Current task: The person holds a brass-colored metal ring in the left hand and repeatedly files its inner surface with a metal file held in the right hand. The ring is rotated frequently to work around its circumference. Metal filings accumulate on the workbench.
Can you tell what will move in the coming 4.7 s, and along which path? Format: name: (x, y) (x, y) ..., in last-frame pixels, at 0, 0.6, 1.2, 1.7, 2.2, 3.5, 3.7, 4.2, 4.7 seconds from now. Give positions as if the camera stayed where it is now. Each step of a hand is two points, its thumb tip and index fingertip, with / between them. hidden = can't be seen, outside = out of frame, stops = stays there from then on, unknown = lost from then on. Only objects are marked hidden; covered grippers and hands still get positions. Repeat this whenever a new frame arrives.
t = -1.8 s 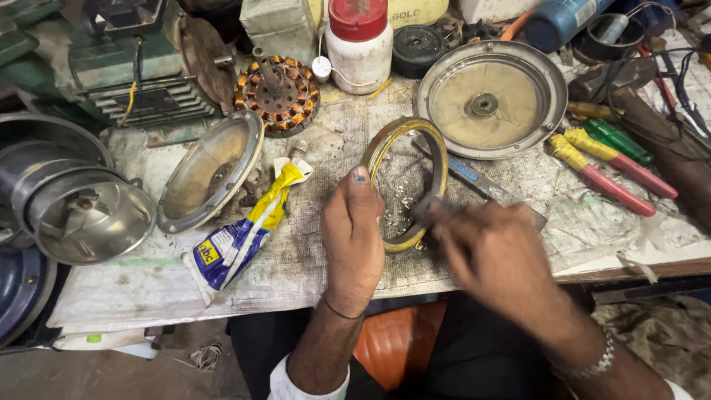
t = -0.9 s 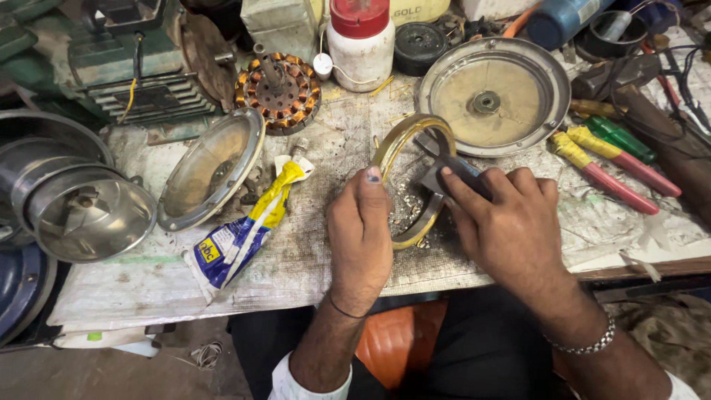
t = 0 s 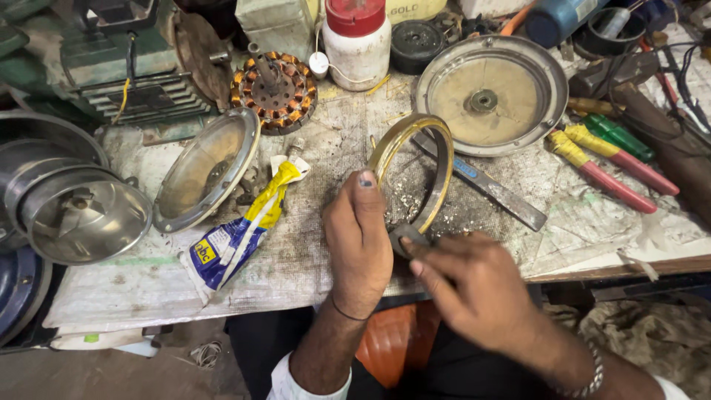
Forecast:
brass-colored metal ring: (410, 180) (382, 205) (407, 183) (409, 185) (410, 184) (407, 182) stops
small dark gray flat abrasive piece: (407, 239) (402, 246) (412, 227) (402, 240) (408, 231) (433, 211) (419, 222) (411, 227) (443, 198)
left hand: (365, 177)/(380, 201) (332, 173)/(350, 193) (370, 176)/(376, 187) (369, 179)/(377, 192) (371, 178)/(379, 192) (366, 173)/(376, 190) stops
right hand: (420, 264)/(413, 248) (411, 274)/(407, 244) (422, 258)/(417, 231) (412, 272)/(400, 247) (421, 260)/(412, 241) (447, 241)/(439, 216) (426, 264)/(421, 224) (421, 262)/(412, 232) (443, 240)/(436, 209)

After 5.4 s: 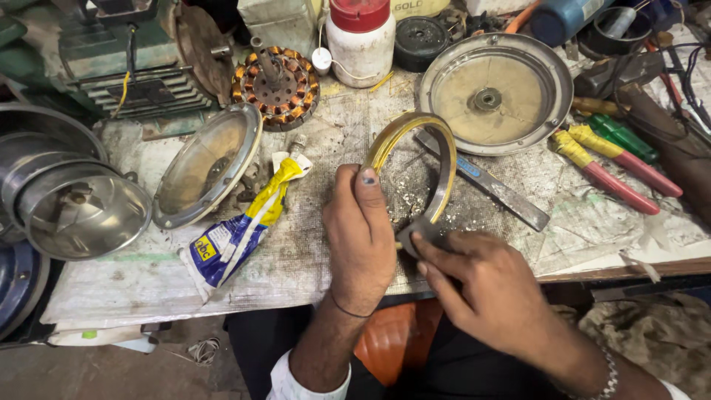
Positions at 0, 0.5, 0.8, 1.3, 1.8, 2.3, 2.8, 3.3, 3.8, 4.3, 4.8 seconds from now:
brass-colored metal ring: (410, 180) (409, 179) (412, 177) (391, 198) (410, 181) (414, 182) (410, 179) (413, 182) (416, 179) stops
small dark gray flat abrasive piece: (418, 234) (423, 224) (431, 216) (413, 230) (430, 215) (405, 234) (411, 222) (406, 238) (425, 220) (425, 221) (410, 239)
left hand: (368, 172)/(374, 184) (369, 169)/(374, 179) (373, 173)/(380, 182) (340, 167)/(360, 185) (370, 176)/(378, 179) (374, 184)/(380, 187) (372, 182)/(376, 182) (370, 181)/(377, 200) (393, 176)/(385, 194) (387, 176)/(381, 185) (367, 184)/(376, 156)
right hand: (427, 261)/(418, 230) (428, 256)/(418, 228) (436, 249)/(430, 215) (420, 268)/(418, 235) (432, 249)/(428, 225) (411, 268)/(403, 245) (420, 258)/(417, 229) (419, 271)/(410, 237) (436, 256)/(434, 216) (436, 255)/(424, 228) (419, 269)/(418, 241)

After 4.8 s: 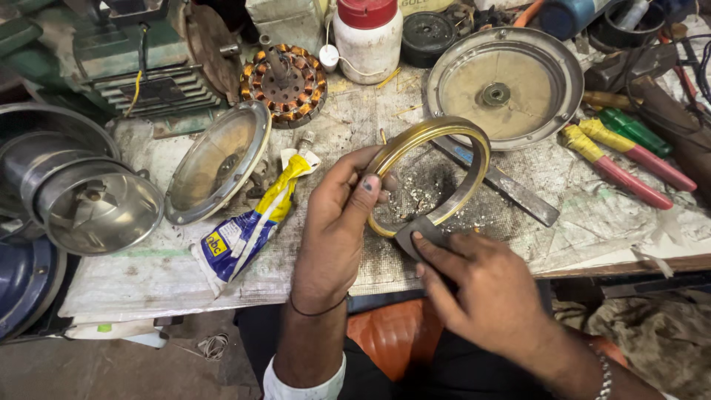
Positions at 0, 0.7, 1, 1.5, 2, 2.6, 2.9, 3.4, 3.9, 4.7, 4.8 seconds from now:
brass-colored metal ring: (427, 177) (430, 175) (431, 165) (446, 164) (444, 163) (445, 165) (445, 166) (445, 166) (446, 197) (418, 167) (417, 168)
small dark gray flat abrasive piece: (418, 236) (443, 214) (463, 188) (435, 218) (450, 205) (435, 220) (429, 224) (451, 203) (436, 216) (422, 219) (418, 238)
left hand: (375, 180)/(383, 153) (386, 175)/(409, 170) (393, 172)/(410, 166) (402, 173)/(416, 178) (403, 171)/(416, 180) (404, 174)/(417, 183) (405, 177)/(418, 185) (405, 177)/(418, 190) (385, 178)/(418, 203) (373, 162)/(400, 166) (371, 163)/(394, 171)
right hand: (426, 265)/(425, 237) (444, 248)/(445, 221) (463, 223)/(468, 197) (447, 245)/(443, 219) (456, 231)/(448, 204) (450, 242)/(441, 239) (449, 251)/(436, 233) (457, 232)/(451, 213) (445, 249)/(440, 223) (441, 252)/(428, 227) (433, 264)/(418, 236)

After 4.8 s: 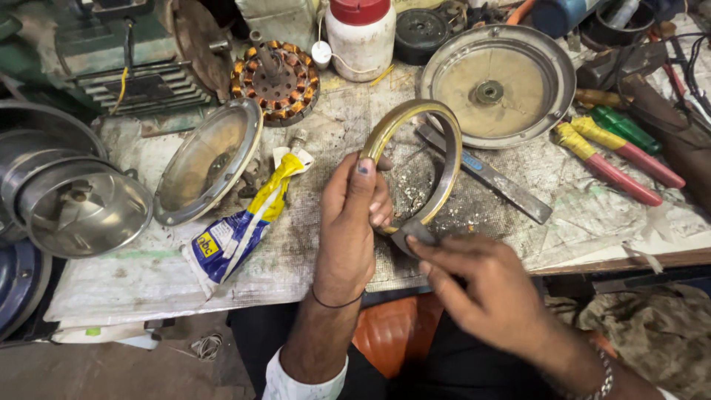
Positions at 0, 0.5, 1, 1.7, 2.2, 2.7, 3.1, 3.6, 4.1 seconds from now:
brass-colored metal ring: (411, 167) (404, 167) (413, 167) (428, 169) (415, 193) (416, 172) stops
small dark gray flat abrasive piece: (412, 237) (440, 197) (411, 232) (424, 217) (413, 226) (429, 205) (432, 202) (408, 231) (415, 229)
left hand: (364, 161)/(387, 169) (357, 162)/(383, 171) (370, 168)/(391, 181) (392, 181)/(414, 178) (387, 202)/(393, 166) (380, 173)/(399, 176) (371, 169)/(385, 147) (370, 172)/(377, 148) (374, 175)/(376, 148)
right hand: (427, 262)/(412, 234) (447, 232)/(442, 212) (429, 251)/(416, 230) (440, 242)/(430, 237) (425, 260)/(420, 238) (436, 240)/(432, 218) (439, 239)/(438, 214) (427, 257)/(411, 238) (433, 262)/(417, 238)

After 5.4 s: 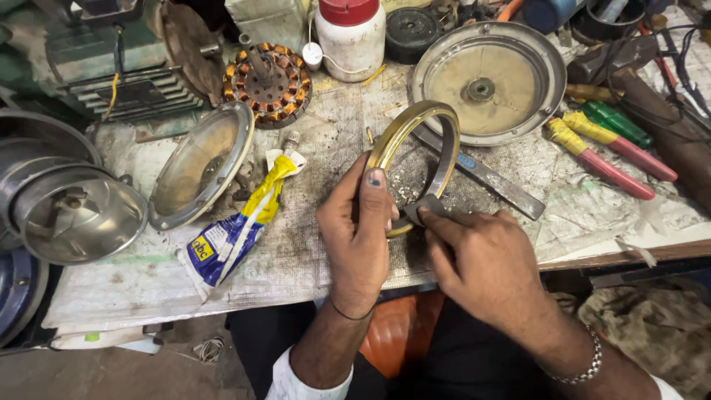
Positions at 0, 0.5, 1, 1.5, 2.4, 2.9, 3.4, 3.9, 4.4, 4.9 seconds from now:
brass-colored metal ring: (412, 168) (415, 167) (411, 190) (415, 175) (422, 174) (413, 173) (409, 171) (409, 169) (410, 171) (414, 174)
small dark gray flat abrasive piece: (424, 210) (427, 202) (410, 221) (402, 229) (406, 234) (403, 231) (418, 218) (408, 240) (406, 226) (411, 225)
left hand: (379, 175)/(389, 152) (378, 173)/(388, 149) (365, 197)/(365, 158) (361, 168)/(378, 176) (384, 177)/(390, 201) (373, 177)/(387, 188) (370, 178)/(385, 189) (362, 173)/(380, 192) (369, 175)/(385, 190) (380, 179)/(390, 203)
right hand: (435, 246)/(429, 221) (433, 241)/(429, 215) (420, 264)/(415, 232) (411, 260)/(405, 226) (425, 261)/(408, 240) (418, 265)/(405, 242) (426, 255)/(427, 244) (428, 272)/(418, 254) (421, 260)/(412, 233) (424, 258)/(418, 246)

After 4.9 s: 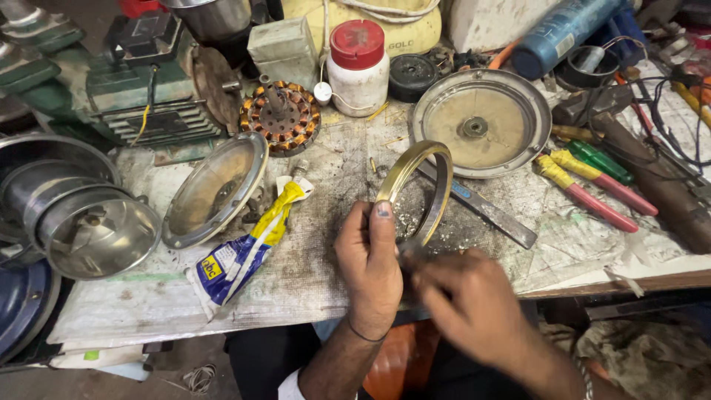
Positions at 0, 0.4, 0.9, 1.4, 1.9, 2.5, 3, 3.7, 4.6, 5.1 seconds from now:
brass-colored metal ring: (413, 202) (412, 203) (412, 204) (413, 204) (414, 203) (411, 205) (390, 217) (415, 207) stops
small dark gray flat abrasive piece: (410, 251) (415, 242) (412, 249) (411, 265) (409, 250) (409, 251) (413, 239) (415, 256) (411, 257) (408, 260)
left hand: (382, 206)/(391, 230) (381, 208)/(390, 231) (382, 210)/(391, 233) (380, 208)/(391, 227) (381, 207)/(390, 232) (375, 205)/(388, 222) (352, 192)/(366, 217) (396, 206)/(396, 228) stops
right hand: (423, 283)/(418, 272) (425, 274)/(421, 266) (424, 280)/(418, 273) (421, 301)/(408, 275) (424, 281)/(417, 265) (420, 283)/(412, 252) (422, 282)/(416, 246) (422, 285)/(414, 272) (420, 288)/(414, 275) (417, 285)/(405, 264)

